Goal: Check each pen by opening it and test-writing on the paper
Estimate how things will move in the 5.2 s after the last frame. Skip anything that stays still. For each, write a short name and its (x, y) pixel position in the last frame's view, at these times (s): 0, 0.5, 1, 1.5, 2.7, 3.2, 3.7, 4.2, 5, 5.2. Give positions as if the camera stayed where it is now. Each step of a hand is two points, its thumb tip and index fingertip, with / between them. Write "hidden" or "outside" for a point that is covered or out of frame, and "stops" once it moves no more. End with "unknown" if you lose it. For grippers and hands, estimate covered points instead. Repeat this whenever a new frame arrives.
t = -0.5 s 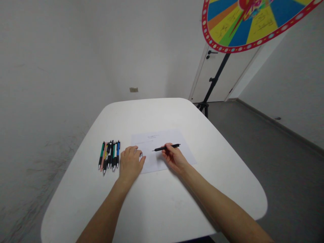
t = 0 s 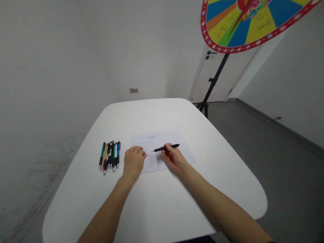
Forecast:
left hand: (145, 154)/(145, 155) (145, 153)/(147, 155) (147, 153)/(148, 156) (151, 155)/(151, 156) (149, 154)/(146, 154) (150, 154)/(148, 154) (149, 156)/(152, 159) (147, 153)/(149, 160) (151, 156)/(150, 158) (152, 157)/(150, 151)
right hand: (166, 144)/(167, 146) (165, 144)/(167, 146) (164, 145)/(166, 147) (162, 146)/(163, 149) (164, 145)/(166, 147) (161, 150)/(163, 150) stops

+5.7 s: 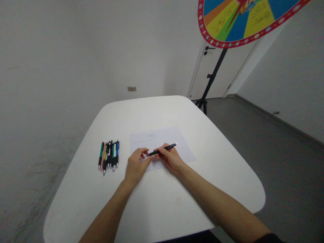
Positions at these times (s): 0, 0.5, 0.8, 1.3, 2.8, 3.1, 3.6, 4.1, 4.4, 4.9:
black pen: (161, 150) (162, 150) (162, 149) (173, 145) (167, 140) (153, 136) (155, 135) (169, 131) (165, 134) (164, 135)
silver tip cone of the black pen: (147, 155) (152, 154) (155, 153) (159, 152) (154, 140) hidden hidden hidden hidden hidden
left hand: (151, 155)/(149, 153) (148, 154)/(149, 158) (149, 155)/(149, 158) (154, 160)/(151, 153) (155, 165)/(153, 153) stops
right hand: (159, 147)/(162, 150) (159, 147)/(161, 150) (159, 147)/(161, 150) (175, 132)/(173, 140) (154, 138)/(158, 139) (146, 138)/(150, 139) (150, 137)/(153, 139) (158, 131)/(163, 134) (156, 134)/(161, 137) (157, 136)/(161, 137)

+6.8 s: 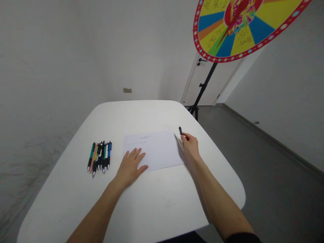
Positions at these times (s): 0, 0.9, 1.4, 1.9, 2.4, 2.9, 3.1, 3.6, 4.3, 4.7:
black pen: (182, 137) (178, 141) (180, 144) stops
blue pen: (109, 155) (109, 155) (109, 155) (109, 155) (121, 145) (151, 152) (154, 151) (155, 152) (156, 152) (158, 152)
left hand: (146, 165)/(145, 154) (119, 150)/(114, 151) (114, 151)/(107, 152) (114, 151)/(108, 153) (122, 146)/(119, 149) (145, 157)/(142, 155) (143, 156)/(142, 156) (144, 157)/(143, 158) (146, 160)/(142, 165) (145, 159)/(141, 162)
right hand: (181, 136)/(179, 135) (173, 141)/(174, 138) (167, 145)/(167, 140) (162, 150)/(160, 146) (157, 152)/(155, 148) (153, 148)/(153, 151) (153, 148)/(155, 150) (152, 151)/(152, 153) (152, 151)/(153, 154) (151, 153)/(150, 155)

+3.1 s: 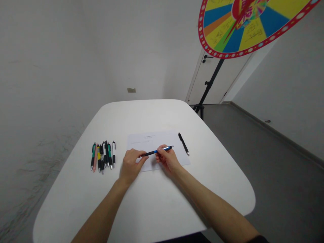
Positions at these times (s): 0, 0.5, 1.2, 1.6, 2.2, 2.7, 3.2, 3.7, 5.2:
blue pen: (156, 151) (158, 152) (158, 152) (160, 153) (161, 151) (161, 152) (162, 151) (162, 152) (165, 149)
silver tip cone of the blue pen: (140, 157) hidden hidden hidden (146, 157) (147, 157) (147, 157) hidden (138, 154)
left hand: (147, 155)/(146, 155) (147, 157)/(147, 158) (149, 160)/(146, 164) (149, 159)/(145, 161) (149, 158)/(147, 158) (148, 158)/(147, 156) (147, 157)/(147, 157) (147, 157)/(147, 159) (137, 155)/(138, 153)
right hand: (157, 148)/(159, 150) (155, 151)/(156, 152) (156, 151)/(156, 153) (154, 152)/(153, 155) (155, 151)/(155, 153) (156, 151)/(155, 153) (156, 151)/(155, 153) (156, 151)/(155, 153) (160, 146)/(159, 149)

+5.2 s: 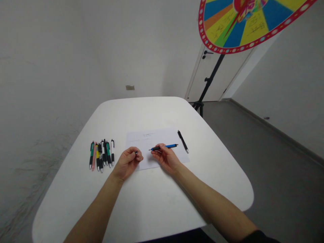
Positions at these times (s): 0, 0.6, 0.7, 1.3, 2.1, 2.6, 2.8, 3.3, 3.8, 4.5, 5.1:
blue pen: (164, 147) (164, 148) (164, 148) (164, 148) (163, 149) (166, 146) (166, 146) (170, 144) (169, 144) stops
small metal spring: hidden hidden hidden hidden hidden hidden hidden (140, 147) (139, 151) (141, 151) (145, 152)
left hand: (135, 153)/(137, 151) (139, 151)/(139, 149) (138, 152)/(139, 151) (136, 152)/(140, 150) (147, 154)/(147, 153) (145, 153)/(145, 154) (145, 153)/(145, 154) (137, 149)/(137, 150) (139, 152)/(138, 155) (141, 151)/(139, 152) (145, 153)/(146, 154)
right hand: (159, 144)/(158, 147) (158, 144)/(158, 147) (158, 144)/(158, 147) (157, 145)/(158, 148) (155, 151)/(156, 149) (157, 148)/(160, 146) (157, 148)/(160, 145) (161, 144)/(164, 143) (160, 145)/(164, 144) (159, 145)/(163, 144) (157, 147)/(161, 145)

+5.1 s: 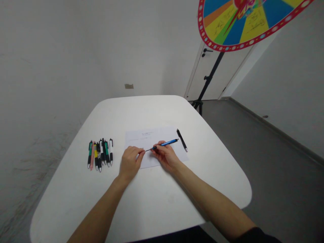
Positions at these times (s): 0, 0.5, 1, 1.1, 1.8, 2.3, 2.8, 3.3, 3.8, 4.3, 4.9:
thin ink refill: (149, 150) (138, 143) (136, 144) (137, 145) (147, 147) (140, 146) stops
black rubber pen grip: hidden hidden hidden hidden hidden hidden (158, 146) (150, 151) (147, 152) (140, 146) (143, 148)
left hand: (143, 152)/(144, 153) (128, 144)/(128, 145) (129, 146)/(130, 149) (133, 148)/(134, 151) (152, 162)/(151, 155) (151, 162)/(147, 150) (147, 157)/(144, 146) (144, 153)/(143, 150) (144, 153)/(145, 152) (139, 150)/(141, 148) (143, 151)/(144, 152)

